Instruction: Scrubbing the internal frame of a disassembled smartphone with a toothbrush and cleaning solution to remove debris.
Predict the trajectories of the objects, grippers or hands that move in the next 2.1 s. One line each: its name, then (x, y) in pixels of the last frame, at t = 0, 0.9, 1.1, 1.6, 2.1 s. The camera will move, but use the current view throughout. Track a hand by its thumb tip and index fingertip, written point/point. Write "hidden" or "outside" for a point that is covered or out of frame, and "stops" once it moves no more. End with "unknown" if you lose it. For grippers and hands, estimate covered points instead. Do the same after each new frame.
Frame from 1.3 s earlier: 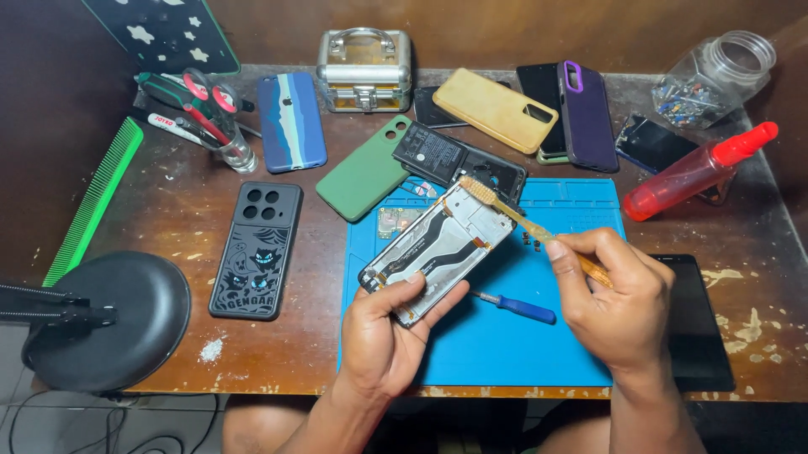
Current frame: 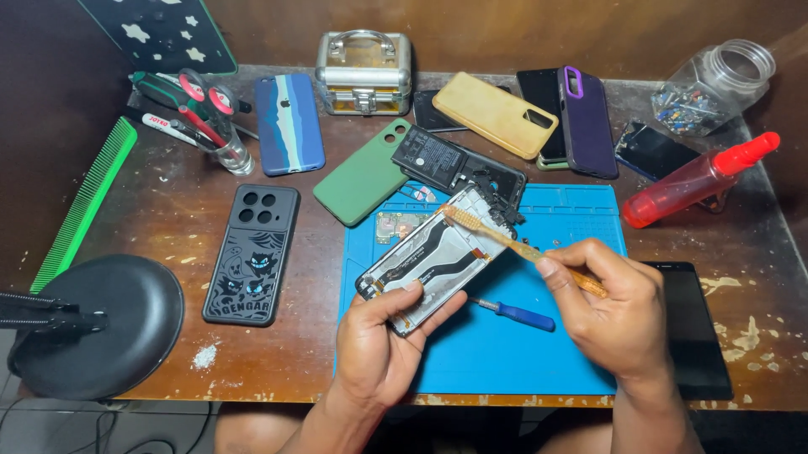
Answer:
right hand: (546, 261)/(549, 266) (556, 252)/(562, 255) (552, 257)/(557, 260) (551, 256)/(553, 257) (546, 262)/(548, 263)

